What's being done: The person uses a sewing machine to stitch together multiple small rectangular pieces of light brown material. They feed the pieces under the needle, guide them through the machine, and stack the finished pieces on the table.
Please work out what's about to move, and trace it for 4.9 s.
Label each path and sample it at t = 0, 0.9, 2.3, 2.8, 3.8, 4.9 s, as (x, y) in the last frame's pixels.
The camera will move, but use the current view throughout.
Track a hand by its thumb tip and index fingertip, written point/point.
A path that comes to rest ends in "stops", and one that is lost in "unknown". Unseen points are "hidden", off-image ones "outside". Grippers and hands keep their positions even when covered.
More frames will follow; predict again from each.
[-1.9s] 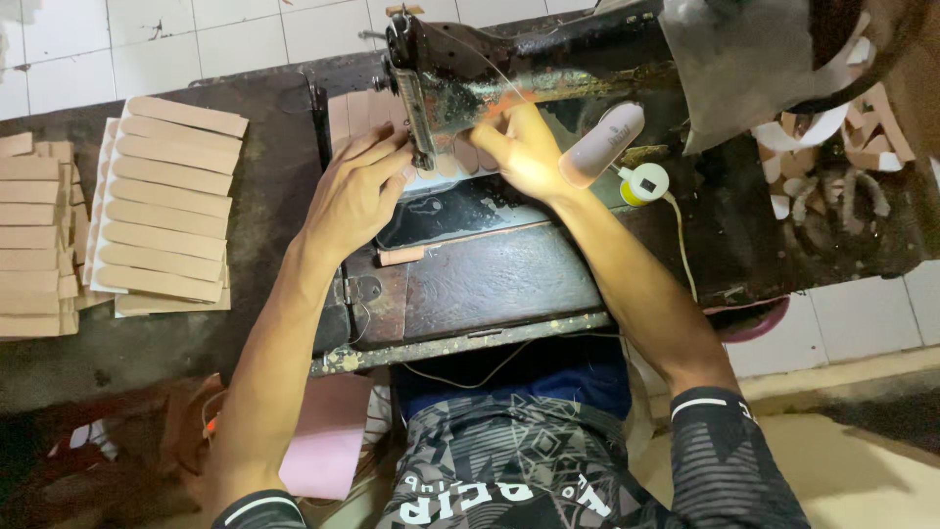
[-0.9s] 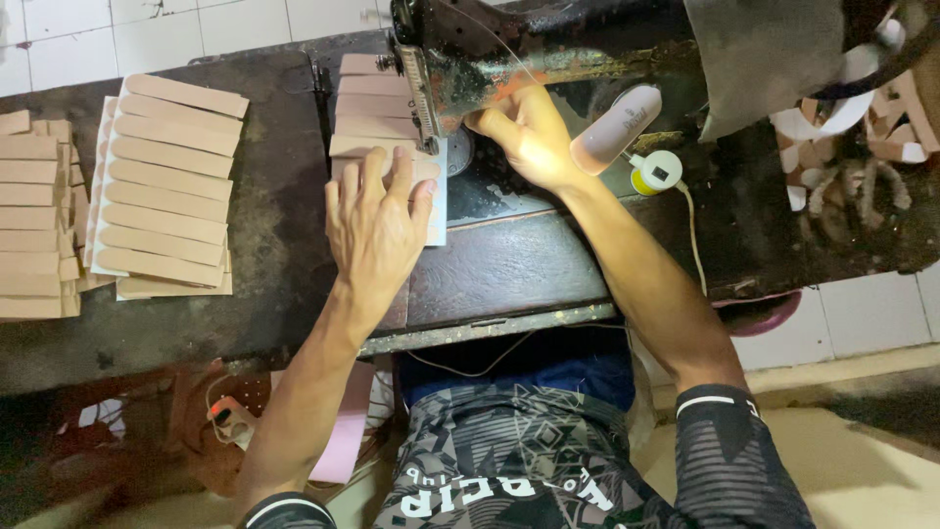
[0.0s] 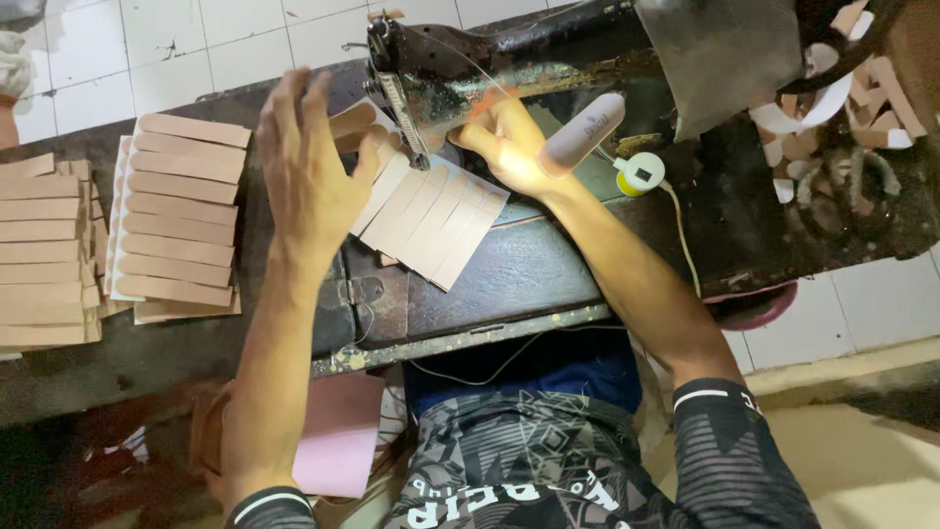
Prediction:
sheet of light brown strips on white backing: (419, 203) (436, 207) (463, 175) (461, 179) (462, 171) (464, 167)
left hand: (375, 142)/(335, 94) (424, 210)/(405, 166) (432, 195)/(417, 143) (418, 191)/(417, 146) (424, 194)/(414, 147) (427, 195)/(414, 148)
right hand: (458, 135)/(455, 141) (462, 136)/(459, 149) (465, 128)/(474, 143) (469, 132)/(483, 151) (473, 127)/(499, 151) (470, 126)/(491, 148)

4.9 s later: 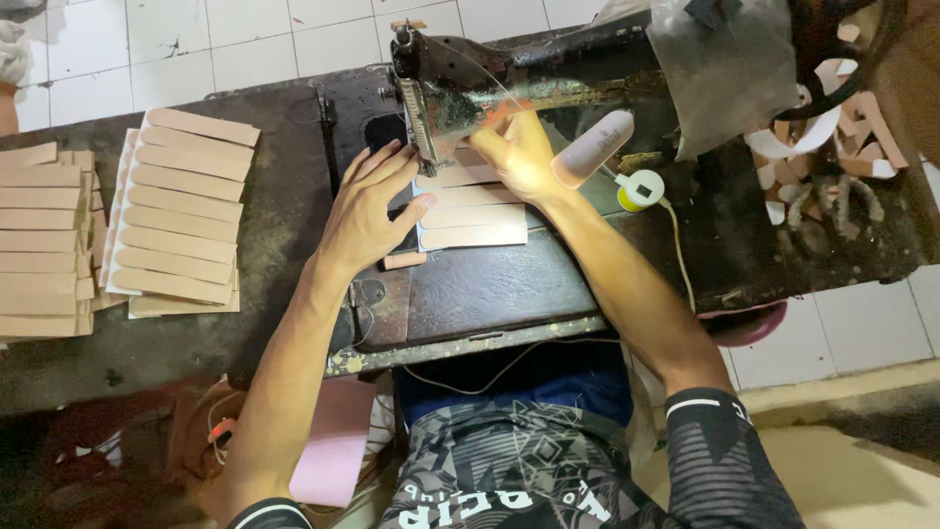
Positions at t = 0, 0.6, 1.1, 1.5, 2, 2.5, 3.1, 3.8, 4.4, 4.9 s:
sheet of light brown strips on white backing: (467, 176) (465, 178) (463, 175) (464, 167) (461, 160) (408, 146) (394, 147) (368, 171) (365, 168) (387, 194)
left hand: (429, 202)/(419, 156) (424, 198)/(420, 153) (422, 190)/(422, 153) (423, 186)/(423, 148) (430, 185)/(415, 143) (413, 175)/(422, 148) (407, 175)/(416, 149) (416, 190)/(403, 161) (426, 195)/(396, 164) (411, 188)/(410, 142)
right hand: (474, 137)/(494, 160) (473, 138)/(478, 155) (477, 139)/(488, 160) (476, 136)/(472, 148) (477, 138)/(499, 164) (473, 135)/(471, 145) (475, 146)/(484, 164) (470, 143)/(454, 140) stops

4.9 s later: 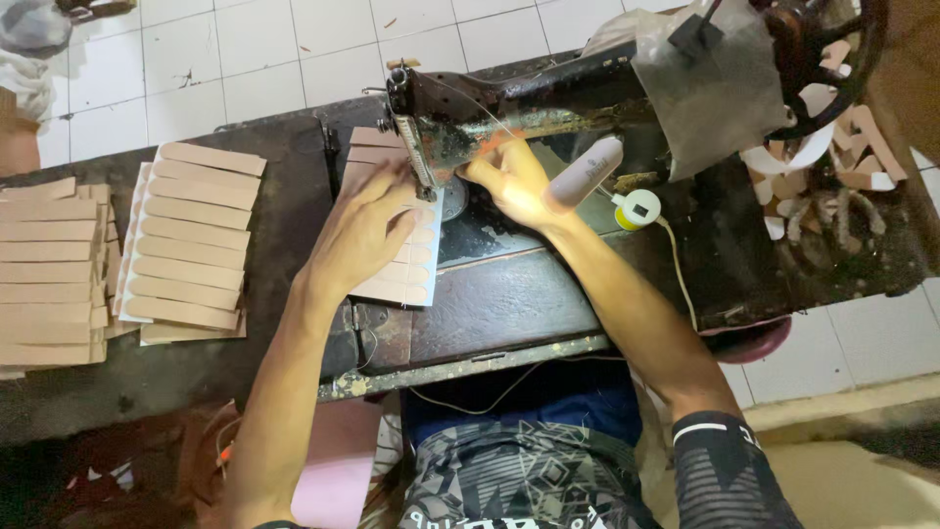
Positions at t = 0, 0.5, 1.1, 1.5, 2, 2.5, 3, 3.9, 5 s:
sheet of light brown strips on white backing: (389, 217) (395, 223) (412, 238) (434, 242) (445, 246) (452, 238) (460, 224) (465, 206) (478, 196)
left hand: (413, 212)/(411, 167) (423, 220)/(412, 180) (409, 198)/(403, 171) (396, 207)/(385, 143) (423, 221)/(419, 181) (433, 222)/(408, 183) (441, 218)/(405, 182) (425, 245)/(418, 230) (451, 215)/(443, 198)
right hand: (464, 168)/(452, 168) (465, 169)/(455, 167) (466, 169)/(452, 166) (465, 169)/(469, 178) (471, 168)/(466, 175) (468, 165)/(449, 162) (468, 165)/(453, 167) (472, 164)/(498, 185) (484, 146)/(471, 158)

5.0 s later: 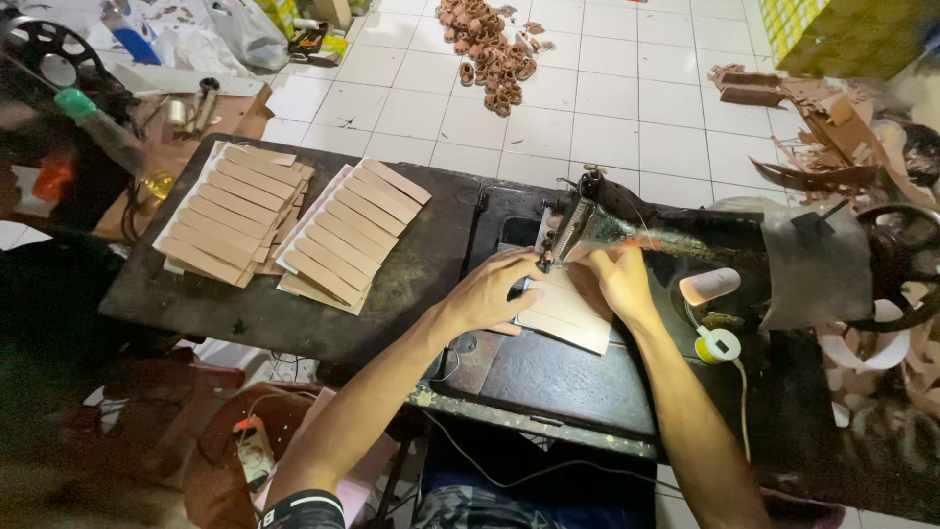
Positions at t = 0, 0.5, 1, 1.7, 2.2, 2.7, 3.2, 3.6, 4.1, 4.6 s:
left hand: (545, 292)/(543, 276) (531, 296)/(531, 281) (521, 291)/(518, 276) (520, 290)/(521, 267) (521, 292)/(521, 276) (518, 290)/(517, 271) (518, 291)/(517, 270) (520, 286)/(526, 252) (521, 281)/(531, 252) (520, 279)/(534, 254)
right hand: (588, 251)/(571, 256) (591, 261)/(596, 278) (583, 268)/(592, 290) (580, 268)/(589, 290) (580, 264)/(591, 280) (581, 265)/(590, 286) (580, 265)/(592, 291) (579, 263)/(588, 287) (578, 261)/(581, 280) (579, 259)/(577, 268)

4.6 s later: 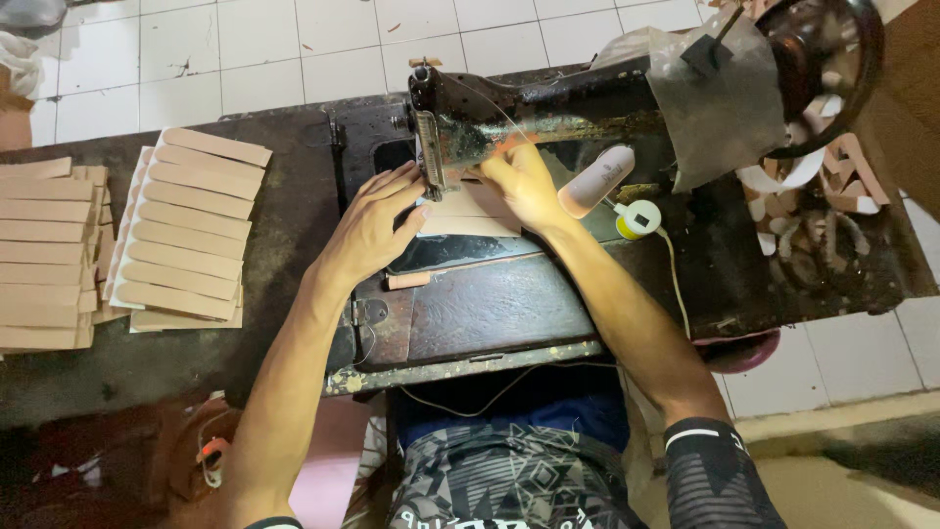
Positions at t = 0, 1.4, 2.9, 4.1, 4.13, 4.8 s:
sheet of light brown strips on white backing: (470, 181) (391, 185) (397, 157) (399, 173) (399, 173) (391, 177)
left hand: (424, 210)/(430, 175) (429, 214)/(423, 194) (354, 172)/(350, 141) (405, 196)/(409, 179) (408, 195)/(414, 177) (411, 202)/(427, 181)
right hand: (482, 163)/(483, 174) (483, 165)/(495, 188) (474, 157)/(483, 167) (477, 153)/(472, 151) (478, 153)/(476, 155) (486, 174)/(472, 168)

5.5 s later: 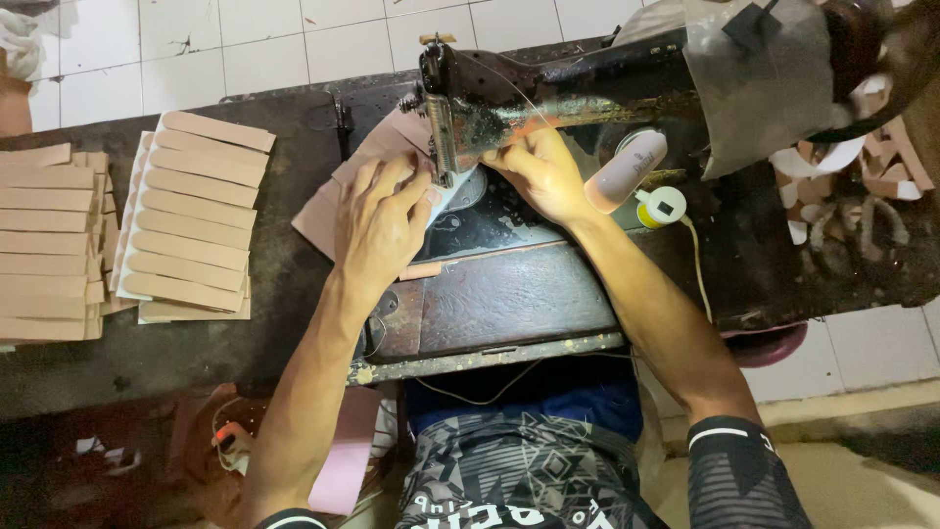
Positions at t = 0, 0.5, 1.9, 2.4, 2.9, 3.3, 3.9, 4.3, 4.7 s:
sheet of light brown strips on white backing: (376, 188) (393, 216) (459, 245) (474, 234) (475, 232) (480, 227) stops
left hand: (425, 196)/(428, 169) (439, 211)/(423, 179) (438, 212)/(426, 172) (449, 213)/(427, 177) (444, 205)/(432, 156) (445, 163)/(427, 98) (430, 157)/(417, 128) (432, 159)/(414, 120) (437, 174)/(430, 142)
right hand: (497, 156)/(480, 141) (492, 156)/(472, 137) (493, 157)/(475, 145) (494, 152)/(471, 132) (500, 131)/(498, 136) (509, 122)/(506, 128) (512, 126)/(502, 123) (510, 129)/(495, 120) (509, 127)/(493, 121)

